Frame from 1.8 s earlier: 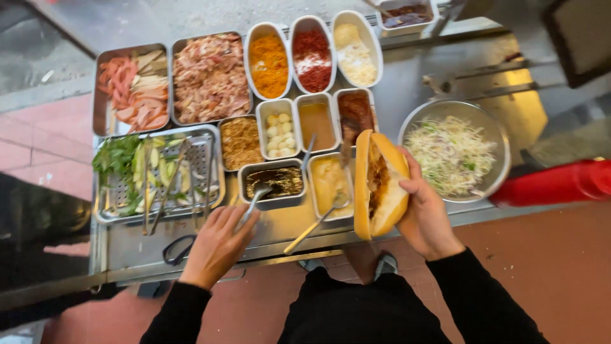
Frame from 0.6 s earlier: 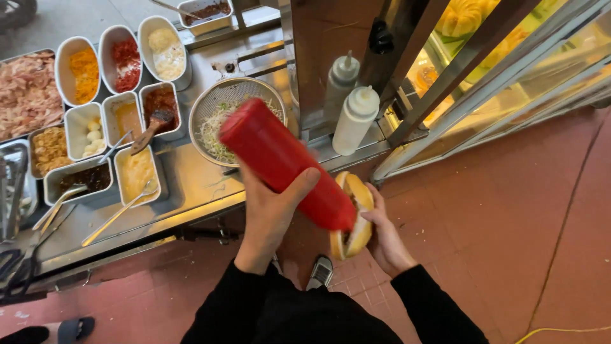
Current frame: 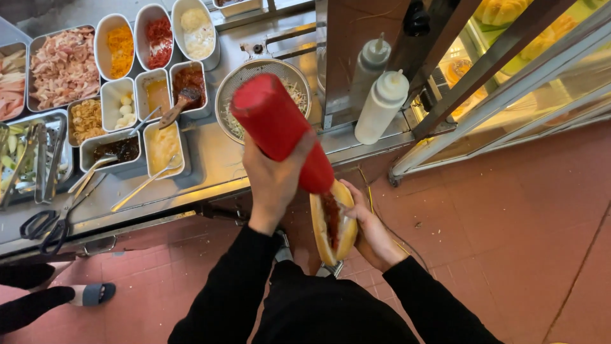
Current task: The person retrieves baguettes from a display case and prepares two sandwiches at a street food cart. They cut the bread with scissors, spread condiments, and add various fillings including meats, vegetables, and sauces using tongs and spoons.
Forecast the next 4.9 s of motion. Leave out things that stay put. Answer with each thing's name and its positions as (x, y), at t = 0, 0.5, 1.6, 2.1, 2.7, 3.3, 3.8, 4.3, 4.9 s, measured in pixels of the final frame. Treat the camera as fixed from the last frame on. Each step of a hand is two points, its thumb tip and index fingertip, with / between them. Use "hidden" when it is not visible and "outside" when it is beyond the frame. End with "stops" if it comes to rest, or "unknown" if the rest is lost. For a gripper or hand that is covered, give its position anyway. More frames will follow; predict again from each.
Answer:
split baguette: (334, 223) (388, 225) (187, 150) (84, 100) (47, 63) (15, 49) (18, 68) (34, 69) (6, 70)
red squeeze bottle: (282, 134) (335, 188) (247, 118) hidden hidden hidden hidden hidden hidden
metal tongs: (48, 162) (48, 162) (48, 162) (48, 162) outside outside (24, 88) (17, 95) outside
pink ham slice: hidden hidden hidden hidden hidden hidden hidden (2, 94) outside
left hand: (314, 141)/(282, 115) (310, 167)/(330, 169) (20, 182)/(17, 181) (44, 181)/(12, 161) outside outside outside outside outside
right hand: (348, 213)/(345, 179) (399, 220)/(402, 192) (195, 143)/(194, 114) (76, 85)/(91, 69) (33, 46)/(58, 37) outside/(33, 23) (5, 57)/(39, 43) (18, 53)/(57, 44) outside/(24, 44)

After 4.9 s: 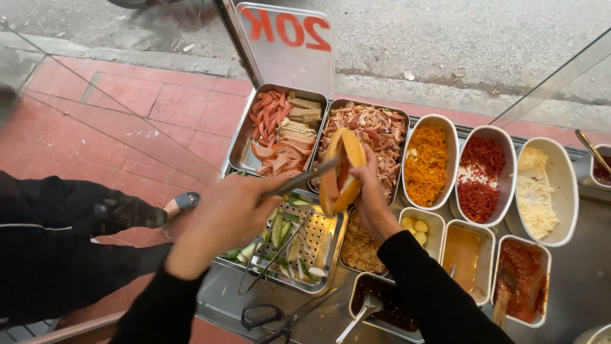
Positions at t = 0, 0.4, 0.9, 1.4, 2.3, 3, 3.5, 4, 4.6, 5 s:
split baguette: (342, 172) (347, 180) (354, 180) (356, 176) (354, 175) (351, 179) (350, 180) (351, 180) (353, 173) (340, 163)
metal tongs: (301, 179) (320, 200) (269, 163) (276, 117) (280, 131) (278, 147) (275, 157) (254, 172) (315, 211) (257, 137)
pink ham slice: (342, 172) (345, 182) (352, 181) (353, 178) (351, 177) (347, 181) (346, 181) (347, 181) hidden hidden
pale pork roll strip: hidden hidden hidden hidden (301, 140) (297, 133) (295, 156) stops
pale pork roll strip: hidden hidden hidden hidden hidden hidden hidden (276, 147) (338, 188) (332, 175)
left hand: (280, 202)/(291, 184) (300, 229)/(304, 199) (255, 190)/(255, 167) (270, 128)/(281, 111) (261, 141)/(263, 137) (269, 167)/(274, 156) (265, 185)/(267, 166) (253, 196)/(248, 177) (301, 239)/(302, 207) (253, 159)/(244, 142)
right hand: (349, 166)/(364, 142) (354, 182)/(363, 153) (358, 177)/(378, 152) (361, 173)/(380, 151) (360, 169)/(377, 149) (356, 175)/(372, 154) (354, 175)/(371, 153) (355, 175)/(370, 152) (360, 179)/(374, 148) (344, 158)/(365, 139)

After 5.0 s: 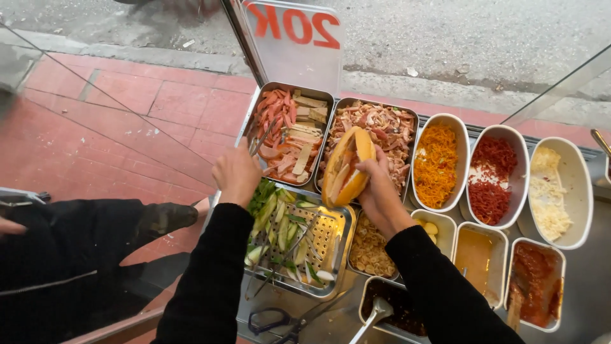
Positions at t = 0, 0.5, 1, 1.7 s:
split baguette: (347, 166) (330, 152) (327, 158) (333, 167)
metal tongs: (260, 138) (254, 146) (241, 162) (310, 199)
pale pork roll strip: (339, 179) (323, 162) (319, 168) hidden
red sausage strip: (277, 129) (273, 129) (255, 138) (334, 163)
left hand: (257, 161)/(247, 144) (248, 168)/(245, 154) (235, 184)/(233, 167) (297, 225)/(293, 190)
right hand: (352, 161)/(373, 140) (332, 145)/(355, 126) (329, 149)/(351, 129) (345, 171)/(343, 147)

